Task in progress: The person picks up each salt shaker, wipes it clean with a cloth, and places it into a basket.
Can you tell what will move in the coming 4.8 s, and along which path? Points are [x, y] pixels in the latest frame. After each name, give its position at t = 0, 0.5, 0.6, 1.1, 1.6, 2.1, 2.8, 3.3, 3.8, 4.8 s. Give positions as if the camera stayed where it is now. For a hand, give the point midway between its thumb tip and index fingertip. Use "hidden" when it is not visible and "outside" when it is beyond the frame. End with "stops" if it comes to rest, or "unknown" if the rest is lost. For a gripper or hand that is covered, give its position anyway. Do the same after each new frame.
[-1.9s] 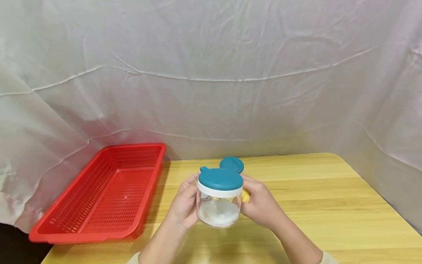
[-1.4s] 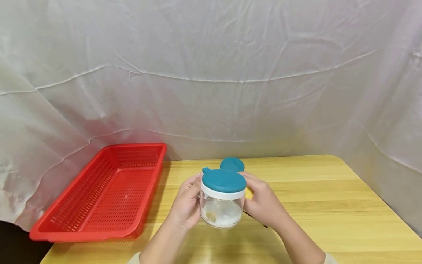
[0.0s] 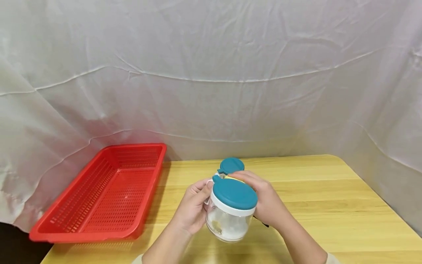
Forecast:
glass salt shaker with teal lid: [231, 208] [217, 194] [215, 190] [211, 181] [207, 176] [212, 177] [214, 178] [213, 176] [214, 177] [214, 179]
yellow and black cloth: [236, 179] [248, 183] [248, 182] [242, 184] [229, 189] [229, 185] [232, 190] [231, 192] stops
left hand: [218, 183] [203, 173] [201, 170] [194, 166] [191, 165] [198, 170] [199, 169] [198, 169] [204, 172] [203, 171]
right hand: [230, 188] [238, 180] [238, 180] [236, 182] [230, 187] [229, 188] [231, 190] [230, 189] [222, 191] [227, 191]

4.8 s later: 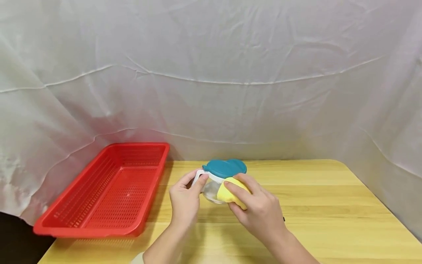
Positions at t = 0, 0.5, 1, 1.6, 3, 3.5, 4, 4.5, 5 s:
yellow and black cloth: [231, 191] [242, 184] [240, 185] [228, 194] [231, 192] [223, 199] [230, 192] [240, 187] [221, 200]
left hand: [206, 171] [201, 167] [203, 169] [201, 169] [203, 171] [193, 164] [195, 164] [206, 172] [205, 171]
right hand: [229, 191] [240, 183] [239, 183] [226, 193] [230, 189] [222, 198] [230, 192] [238, 184] [222, 197]

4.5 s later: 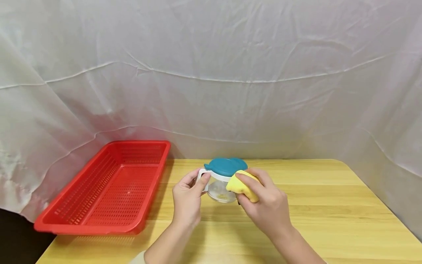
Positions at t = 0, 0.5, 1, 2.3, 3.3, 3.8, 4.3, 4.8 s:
glass salt shaker with teal lid: [222, 180] [218, 178] [223, 178] [220, 182] [221, 180] [216, 185] [207, 178] [210, 179]
yellow and black cloth: [241, 186] [222, 198] [222, 197] [234, 188] [246, 185] [247, 185] [230, 197] [238, 191]
left hand: [208, 171] [206, 170] [212, 171] [209, 171] [204, 167] [201, 166] [190, 159] [193, 161]
right hand: [239, 183] [223, 195] [222, 196] [234, 185] [243, 181] [242, 181] [228, 195] [236, 188]

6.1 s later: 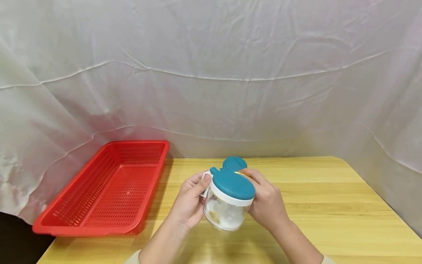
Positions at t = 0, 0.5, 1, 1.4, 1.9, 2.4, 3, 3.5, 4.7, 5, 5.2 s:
glass salt shaker with teal lid: [228, 200] [224, 200] [215, 190] [218, 193] [224, 209] [230, 224] [222, 203] [217, 190] [215, 180] [212, 178] [208, 176]
yellow and black cloth: [243, 175] [246, 175] [252, 180] [258, 182] [254, 189] [250, 191] [253, 184] [254, 184] [225, 197] [220, 201] [222, 201]
left hand: [214, 173] [210, 173] [200, 165] [204, 168] [216, 182] [228, 196] [212, 175] [204, 167] [205, 170] [197, 166] [192, 162]
right hand: [238, 183] [240, 179] [246, 176] [250, 176] [243, 185] [238, 188] [243, 180] [244, 180] [223, 196] [217, 200] [219, 199]

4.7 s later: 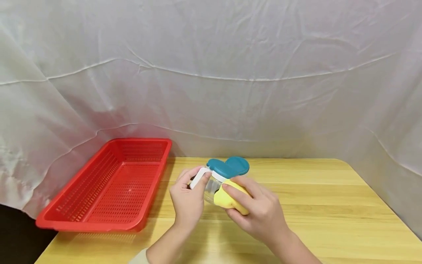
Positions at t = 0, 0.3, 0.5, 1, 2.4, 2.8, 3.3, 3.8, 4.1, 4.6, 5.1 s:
glass salt shaker with teal lid: [218, 180] [214, 177] [211, 175] [215, 179] [218, 182] [211, 175] [218, 182] [209, 174] [210, 174] [224, 176] [229, 176]
yellow and black cloth: [229, 197] [224, 201] [225, 200] [234, 189] [237, 189] [230, 197] [249, 185] [239, 192] [242, 192] [251, 190] [258, 188]
left hand: [209, 169] [200, 164] [195, 161] [201, 165] [203, 166] [194, 160] [202, 166] [191, 159] [192, 159] [206, 165] [211, 169]
right hand: [226, 195] [220, 199] [222, 198] [234, 188] [235, 186] [228, 194] [243, 182] [234, 189] [235, 187] [245, 174] [251, 171]

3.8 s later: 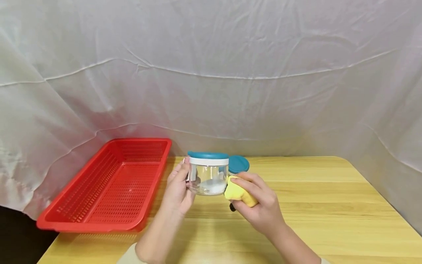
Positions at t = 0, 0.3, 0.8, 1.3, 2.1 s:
glass salt shaker with teal lid: [208, 174] [210, 173] [224, 175] [229, 175] [219, 165]
yellow and black cloth: [239, 191] [242, 191] [251, 189] [258, 186] [268, 178]
left hand: [191, 159] [192, 159] [205, 164] [211, 168] [200, 162]
right hand: [234, 189] [235, 186] [245, 173] [251, 169] [264, 173]

